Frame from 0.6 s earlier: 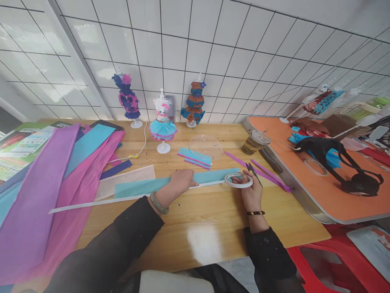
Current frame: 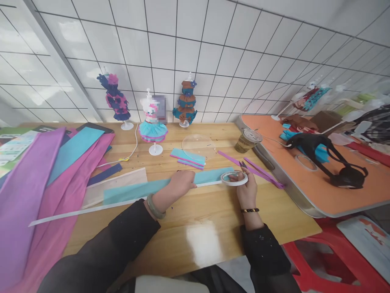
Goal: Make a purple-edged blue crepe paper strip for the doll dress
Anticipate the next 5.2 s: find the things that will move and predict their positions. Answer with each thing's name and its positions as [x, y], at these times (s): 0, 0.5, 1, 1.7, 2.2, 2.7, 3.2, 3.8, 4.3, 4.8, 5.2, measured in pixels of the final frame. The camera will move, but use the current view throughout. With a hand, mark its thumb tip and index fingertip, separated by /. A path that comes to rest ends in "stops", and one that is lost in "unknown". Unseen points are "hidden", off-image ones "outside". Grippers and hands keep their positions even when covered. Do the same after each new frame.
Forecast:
white double-sided tape roll: [235, 177] [235, 177] [236, 177] [238, 175] [238, 175] [243, 174] [248, 173] [250, 172] stops
white tape backing strip: [128, 203] [128, 202] [128, 202] [128, 201] [129, 202] [132, 201] [133, 201] [134, 201] [134, 200] [137, 199] [139, 198]
left hand: [195, 186]/[192, 184] [203, 184]/[201, 184] [204, 184]/[201, 183] [206, 183]/[201, 180] [210, 183]/[204, 181] [214, 182]/[207, 180] [217, 182]/[210, 180] [222, 181]/[213, 177] [225, 180]/[217, 176] [231, 179]/[223, 175] [236, 179]/[227, 176]
right hand: [240, 173]/[241, 168] [241, 173]/[241, 169] [243, 173]/[243, 168] [245, 172]/[245, 169] [247, 172]/[246, 167] [251, 171]/[250, 166] [256, 170]/[255, 165] [257, 168]/[258, 164] [259, 168]/[260, 164] [259, 168]/[261, 163] [261, 170]/[263, 162]

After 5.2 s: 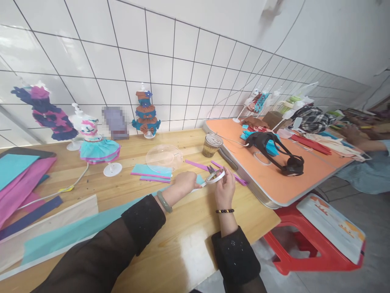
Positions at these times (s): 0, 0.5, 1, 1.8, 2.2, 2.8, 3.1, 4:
long blue crepe paper strip: [127, 208] [126, 208] [126, 209] [124, 213] [116, 220] [113, 219] [109, 221] [120, 215]
white tape backing strip: [78, 243] [79, 243] [78, 243] [91, 239] [91, 241] [93, 239] [90, 240] [101, 235]
left hand: [202, 188]/[193, 186] [206, 186]/[196, 182] [209, 185]/[199, 181] [141, 236]/[145, 234] outside/[80, 261] outside/[74, 261] outside/[76, 260] [55, 291]/[69, 259]
right hand: [222, 175]/[223, 166] [221, 176]/[221, 166] [221, 179]/[219, 167] [221, 186]/[222, 173] [122, 252]/[110, 237] [127, 247]/[123, 224] [113, 263]/[105, 238] [189, 206]/[189, 190]

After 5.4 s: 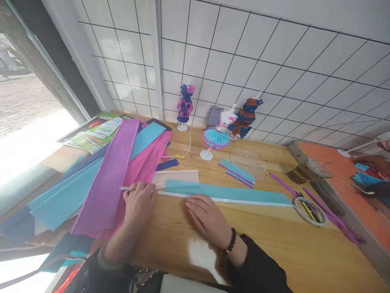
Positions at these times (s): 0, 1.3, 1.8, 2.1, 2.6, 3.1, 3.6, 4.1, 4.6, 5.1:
white tape backing strip: [183, 195] [199, 215] [190, 207] [190, 203] [191, 200] [188, 210] [190, 207] stops
left hand: [154, 190]/[154, 188] [164, 196]/[164, 186] [164, 196]/[170, 192] [163, 198]/[168, 195] [166, 197]/[171, 196] [168, 199]/[173, 196] [166, 199]/[172, 199] [166, 199]/[170, 202] [166, 199]/[170, 202] [164, 196]/[169, 196]
right hand: [193, 212]/[184, 206] [185, 205]/[179, 205] [177, 200]/[172, 198] [177, 196]/[173, 197] [179, 196]/[173, 196] [173, 196]/[170, 202] stops

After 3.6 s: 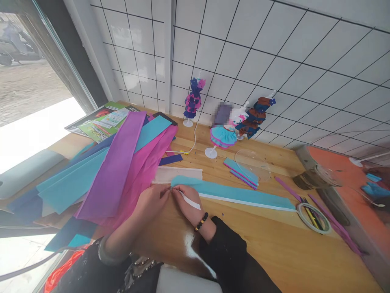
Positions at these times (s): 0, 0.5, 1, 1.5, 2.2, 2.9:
white tape backing strip: [191, 203] [192, 202] [189, 203] [192, 202] [194, 202] [220, 206]
left hand: [168, 192]/[174, 193] [168, 193]/[172, 196] [168, 193]/[172, 196] [167, 190]/[171, 190] [165, 190]/[166, 193] [164, 189]/[164, 194]
right hand: [175, 190]/[171, 194] [176, 190]/[170, 194] [176, 190]/[171, 193] [176, 190]/[172, 195] [178, 190]/[173, 194] [214, 200]/[214, 210]

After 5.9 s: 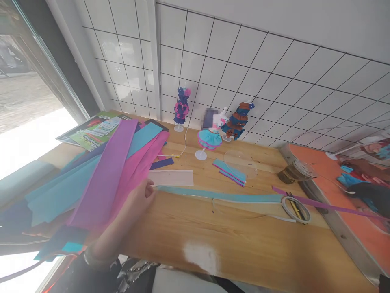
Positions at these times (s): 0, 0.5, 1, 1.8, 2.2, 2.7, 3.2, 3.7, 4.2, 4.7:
narrow purple crepe paper strip: hidden hidden [328, 203] [188, 218] [185, 209] [196, 224] [226, 261] [199, 256] [188, 252] [188, 247]
left hand: [152, 193]/[152, 186] [159, 197]/[157, 197] [180, 203]/[178, 195] [171, 194]/[174, 193] [158, 186]/[161, 187] [156, 200]/[154, 202] [169, 205]/[168, 206] [166, 205]/[170, 208] stops

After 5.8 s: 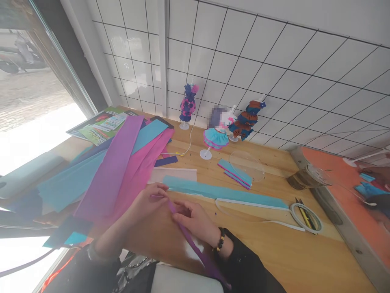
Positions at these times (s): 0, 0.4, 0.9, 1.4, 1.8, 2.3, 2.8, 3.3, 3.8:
narrow purple crepe paper strip: [198, 251] [204, 244] [212, 240] stops
left hand: [168, 198]/[168, 199] [160, 191]/[161, 189] [162, 192]/[163, 193] [163, 190]/[161, 192] [162, 187]/[160, 191] [163, 186]/[160, 191] [163, 186]/[160, 190] [163, 186]/[159, 191] [161, 187]/[155, 188]
right hand: [174, 216]/[171, 203] [182, 209]/[184, 216] [198, 201]/[199, 208] [199, 199]/[201, 206] [199, 196]/[200, 204] stops

